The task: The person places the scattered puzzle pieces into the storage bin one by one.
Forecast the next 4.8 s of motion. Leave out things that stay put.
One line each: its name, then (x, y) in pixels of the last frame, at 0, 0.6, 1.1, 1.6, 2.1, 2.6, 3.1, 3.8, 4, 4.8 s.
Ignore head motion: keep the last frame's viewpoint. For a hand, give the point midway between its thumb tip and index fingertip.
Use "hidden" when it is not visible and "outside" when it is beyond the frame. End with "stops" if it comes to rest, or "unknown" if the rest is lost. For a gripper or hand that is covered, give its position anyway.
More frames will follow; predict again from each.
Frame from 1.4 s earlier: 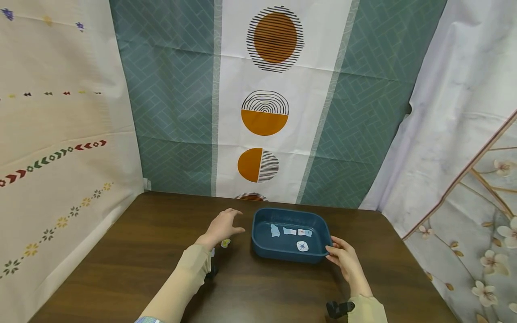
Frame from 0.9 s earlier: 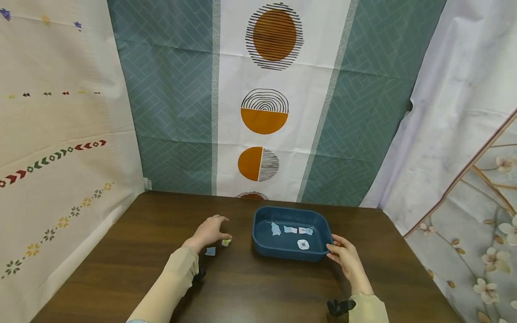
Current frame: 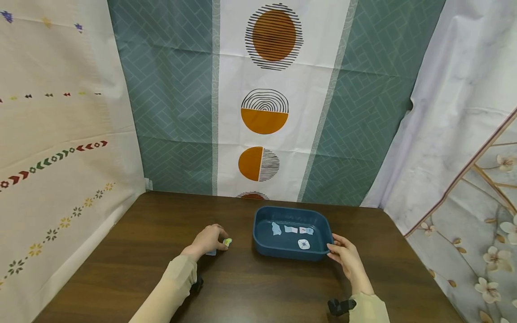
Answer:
yellow-green puzzle piece: (227, 242) (228, 241) (230, 235) (239, 224) (260, 215) (283, 226) (291, 236) (291, 242) stops
left hand: (226, 245) (226, 244) (229, 238) (237, 227) (258, 218) (281, 229) (289, 239) (291, 243) (290, 243) (285, 237)

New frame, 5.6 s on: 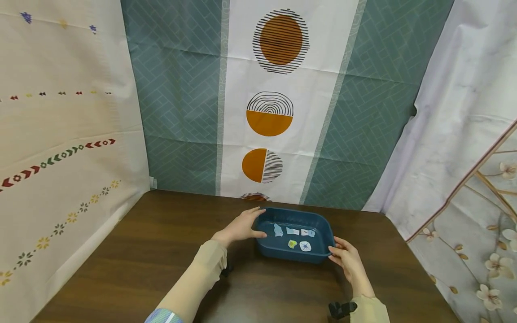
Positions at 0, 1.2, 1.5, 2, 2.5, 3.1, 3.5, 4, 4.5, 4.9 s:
light blue puzzle piece: (214, 251) (214, 251) (213, 251) (214, 250) (218, 249) (223, 242) (235, 228) (252, 217) (267, 221) (277, 227)
left hand: (263, 223) (215, 250) (212, 252) (211, 252) (214, 251) (221, 244) (232, 230) (250, 220) (265, 223) (275, 229)

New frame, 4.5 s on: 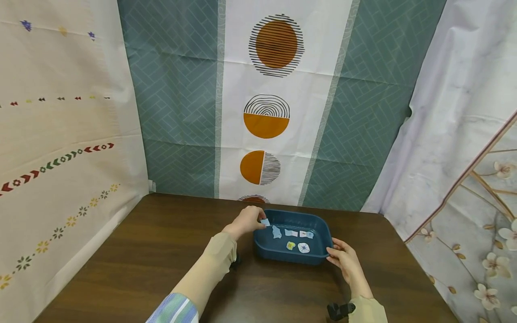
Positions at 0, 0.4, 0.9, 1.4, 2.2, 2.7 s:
light blue puzzle piece: (265, 223) (275, 228) (279, 238) (279, 244) stops
left hand: (263, 224) (273, 231) (277, 240) (277, 245) (277, 246) (275, 240)

